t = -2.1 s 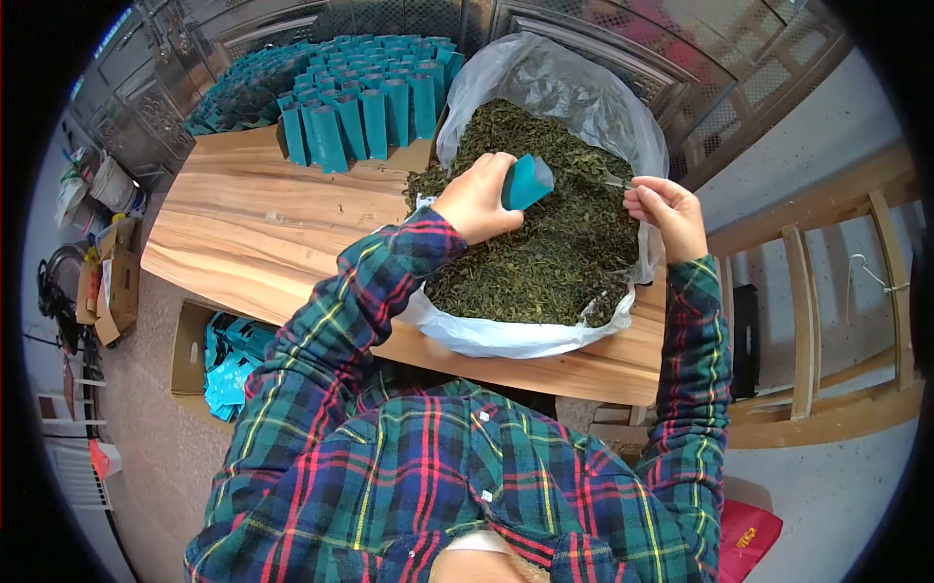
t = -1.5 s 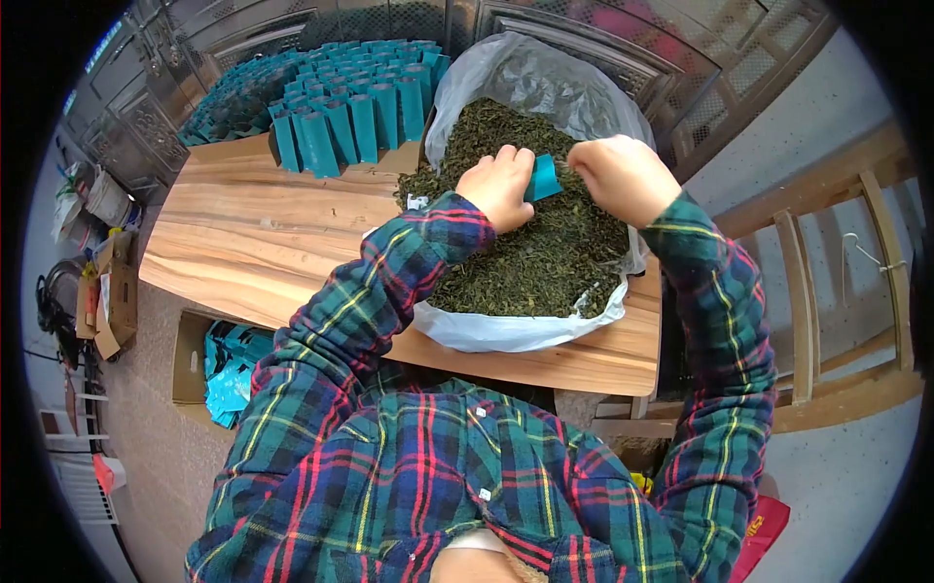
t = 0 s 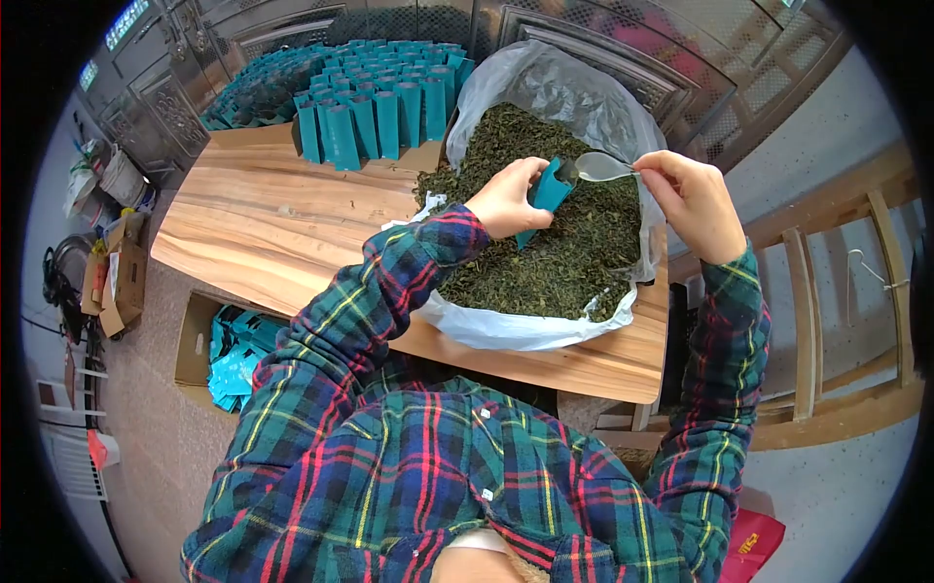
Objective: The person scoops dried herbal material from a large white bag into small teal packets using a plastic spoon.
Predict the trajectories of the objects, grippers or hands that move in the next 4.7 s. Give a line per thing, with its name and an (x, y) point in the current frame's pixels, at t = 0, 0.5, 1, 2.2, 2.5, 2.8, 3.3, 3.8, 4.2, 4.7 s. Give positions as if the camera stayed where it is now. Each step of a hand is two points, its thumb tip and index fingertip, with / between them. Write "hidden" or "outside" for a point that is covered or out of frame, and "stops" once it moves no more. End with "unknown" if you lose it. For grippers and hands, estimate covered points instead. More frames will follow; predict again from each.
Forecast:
clear plastic spoon: (604, 168) (620, 175) (590, 216) (589, 248) (587, 254) (580, 252) (574, 249) (571, 247) (571, 248) (583, 251)
teal packet: (546, 195) (414, 133) (340, 245) hidden hidden hidden hidden hidden hidden hidden
left hand: (548, 218)/(547, 164) (429, 166)/(414, 121) (347, 257)/(328, 236) (231, 368)/(218, 379) (231, 368)/(211, 387) (230, 364)/(235, 386) (221, 355)/(237, 367) (229, 348)/(235, 352) (232, 376)/(238, 376) (238, 374)/(244, 377)
right hand: (647, 174)/(642, 168) (662, 209)/(655, 194) (627, 248)/(624, 237) (618, 279)/(616, 268) (615, 287)/(616, 276) (610, 284)/(609, 273) (607, 280)/(604, 268) (604, 279)/(601, 266) (601, 278)/(599, 266) (613, 283)/(611, 271)

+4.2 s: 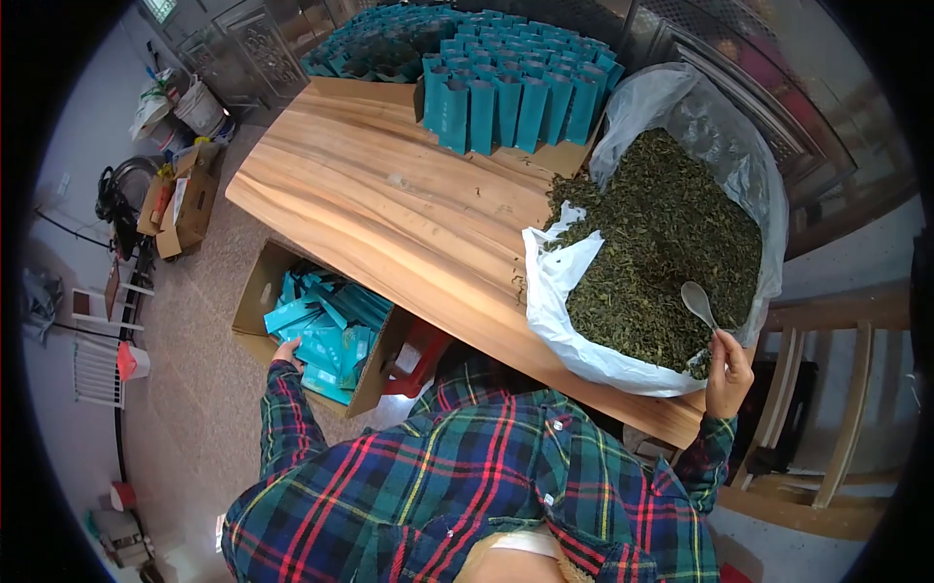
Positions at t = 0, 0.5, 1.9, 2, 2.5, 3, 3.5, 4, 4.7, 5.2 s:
clear plastic spoon: (699, 305) (708, 311) (708, 308) (707, 306) (719, 314) (726, 324) (722, 320) (715, 313) (702, 302) (712, 301)
bunch of flat teal packets: hidden (327, 357) (319, 343) (317, 346) (256, 328) (428, 231) (494, 230) stops
left hand: (298, 335)/(303, 335) (308, 338)/(311, 340) (317, 343)/(304, 334) (310, 343)/(298, 336) (238, 315)/(225, 305) (402, 196)/(396, 185) (351, 224)/(353, 220) (329, 304)/(317, 320) (343, 291)/(327, 309) (327, 313)/(301, 318)
right hand: (719, 343)/(719, 330) (725, 350)/(727, 337) (724, 345)/(724, 335) (725, 344)/(724, 332) (733, 352)/(734, 339) (738, 365)/(739, 352) (737, 359)/(737, 347) (731, 354)/(732, 340) (722, 341)/(722, 328) (730, 341)/(730, 327)

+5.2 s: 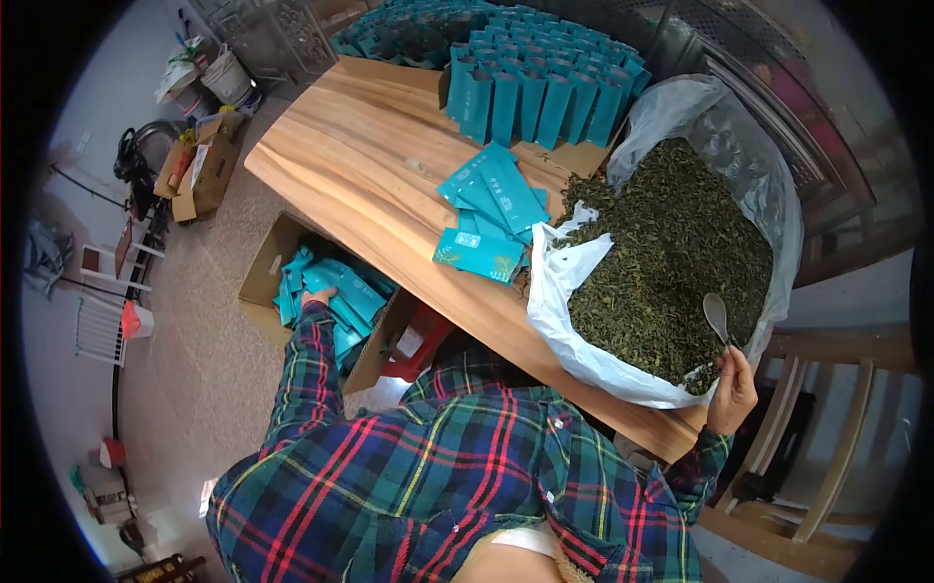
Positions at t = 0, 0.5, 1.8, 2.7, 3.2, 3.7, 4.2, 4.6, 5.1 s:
clear plastic spoon: (717, 318) (720, 321) hidden (711, 325) (704, 321) (707, 324) (721, 318) (706, 349) (730, 332)
bunch of flat teal packets: (343, 294) (290, 295) (405, 183) stops
teal packet: hidden hidden (417, 250) (467, 260) (456, 298) (468, 302) (656, 308) (665, 326) (652, 318)
left hand: (333, 290)/(307, 292) (278, 292)/(256, 295) (418, 258)/(386, 235) (439, 271)/(456, 262) (447, 283)/(452, 274) (473, 323)/(462, 277) (642, 336)/(666, 277) (648, 347)/(677, 300) (637, 340)/(659, 291)

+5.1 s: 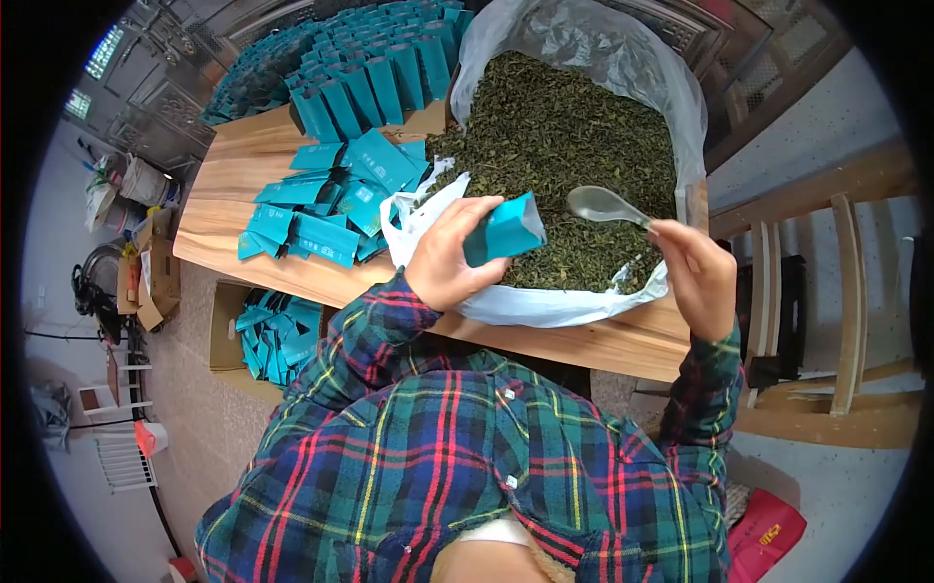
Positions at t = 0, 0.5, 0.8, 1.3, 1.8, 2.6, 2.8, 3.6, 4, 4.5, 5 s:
clear plastic spoon: (606, 207) (562, 195) (591, 177) (584, 167) (563, 162) (571, 182) (583, 161) (576, 131) (580, 134) (605, 175) (594, 182)
teal packet: (506, 230) (462, 196) (491, 174) (507, 173) (526, 178) (476, 175) (484, 166) (530, 164) (534, 167) (348, 156) (348, 264)
left hand: (501, 258)/(500, 200) (476, 236)/(468, 175) (498, 209)/(491, 151) (515, 203)/(509, 143) (532, 209)/(526, 147) (497, 216)/(479, 148) (501, 204)/(486, 139) (541, 197)/(533, 131) (541, 198)/(531, 132) (381, 190)/(337, 131) (370, 274)/(329, 240)
right hand: (659, 246)/(651, 231) (584, 198)/(581, 189) (631, 183)/(622, 177) (635, 166)/(622, 158) (616, 198)/(587, 180) (598, 182)/(594, 177) (621, 171)/(613, 165) (637, 181)/(606, 159) (649, 189)/(631, 164) (649, 215)/(647, 199) (643, 222)/(638, 206)

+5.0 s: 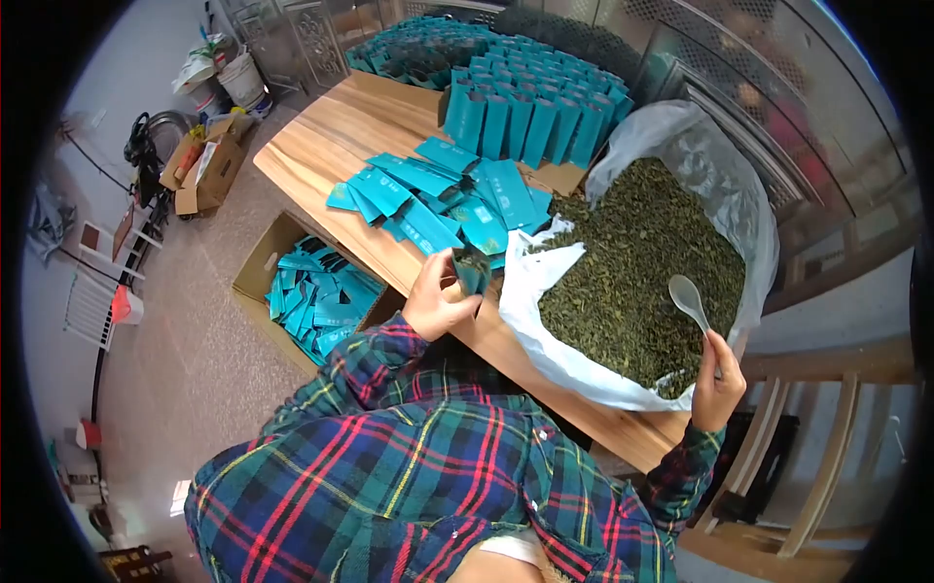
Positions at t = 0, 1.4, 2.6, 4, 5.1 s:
clear plastic spoon: (689, 302) (683, 334) (681, 319) (704, 280) (680, 303)
teal packet: (471, 273) (446, 109) stops
teal packet: hidden hidden (562, 235) (635, 266) (626, 254)
left hand: (474, 289)/(449, 240) (438, 173)/(455, 148) (532, 263)/(557, 216) (614, 293)/(624, 247) (626, 293)/(623, 244)
right hand: (711, 346)/(713, 333) (700, 374)/(703, 363) (698, 354)/(700, 345) (737, 307)/(729, 296) (700, 311)/(701, 306)

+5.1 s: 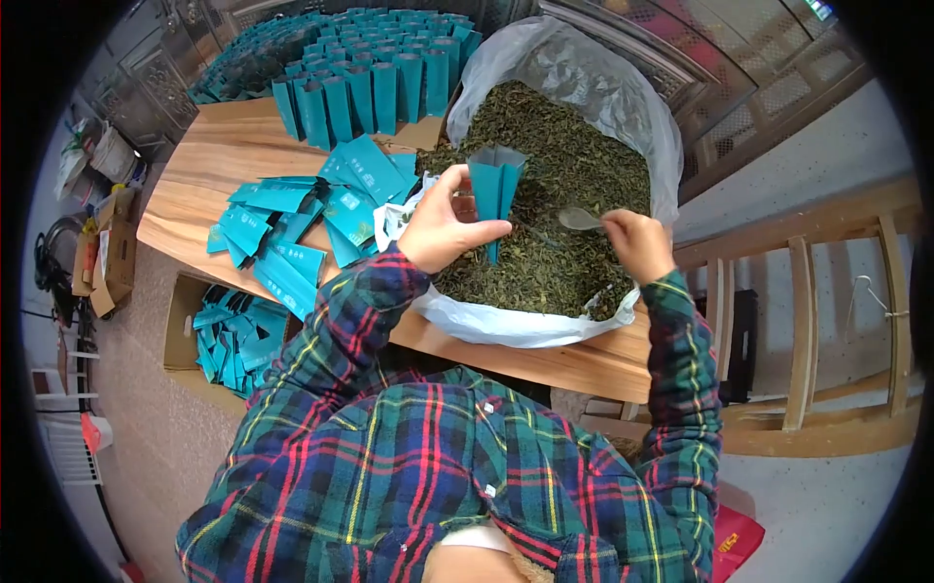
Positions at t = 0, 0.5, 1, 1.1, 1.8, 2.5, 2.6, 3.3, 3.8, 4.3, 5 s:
clear plastic spoon: (581, 220) (568, 181) (596, 176) (598, 170) (623, 180) (589, 221) (594, 223) (630, 278) (618, 271) (596, 282) (566, 270)
teal packet: (493, 191) (499, 188) (538, 178) (549, 180) (537, 169) (355, 266) (350, 264) (429, 76) (427, 95) stops
teal packet: (285, 286) (285, 286) (285, 286) (285, 286) (285, 286) (285, 286) (285, 286) hidden hidden (289, 290) (304, 286)
left hand: (509, 232)/(492, 181) (503, 228)/(487, 177) (521, 208)/(521, 159) (530, 207)/(532, 158) (532, 206)/(525, 152) (371, 291)/(337, 254) (367, 284)/(332, 249) (453, 92)/(411, 87) (382, 156)/(376, 145) (292, 303)/(288, 287) (289, 307)/(313, 285)
right hand: (605, 222)/(606, 215) (598, 194)/(592, 188) (649, 188)/(639, 177) (639, 185)/(632, 171) (664, 206)/(661, 193) (628, 256)/(626, 246) (633, 260)/(630, 248) (655, 317)/(654, 305) (641, 311)/(639, 300) (624, 323)/(621, 310) (600, 311)/(598, 296)

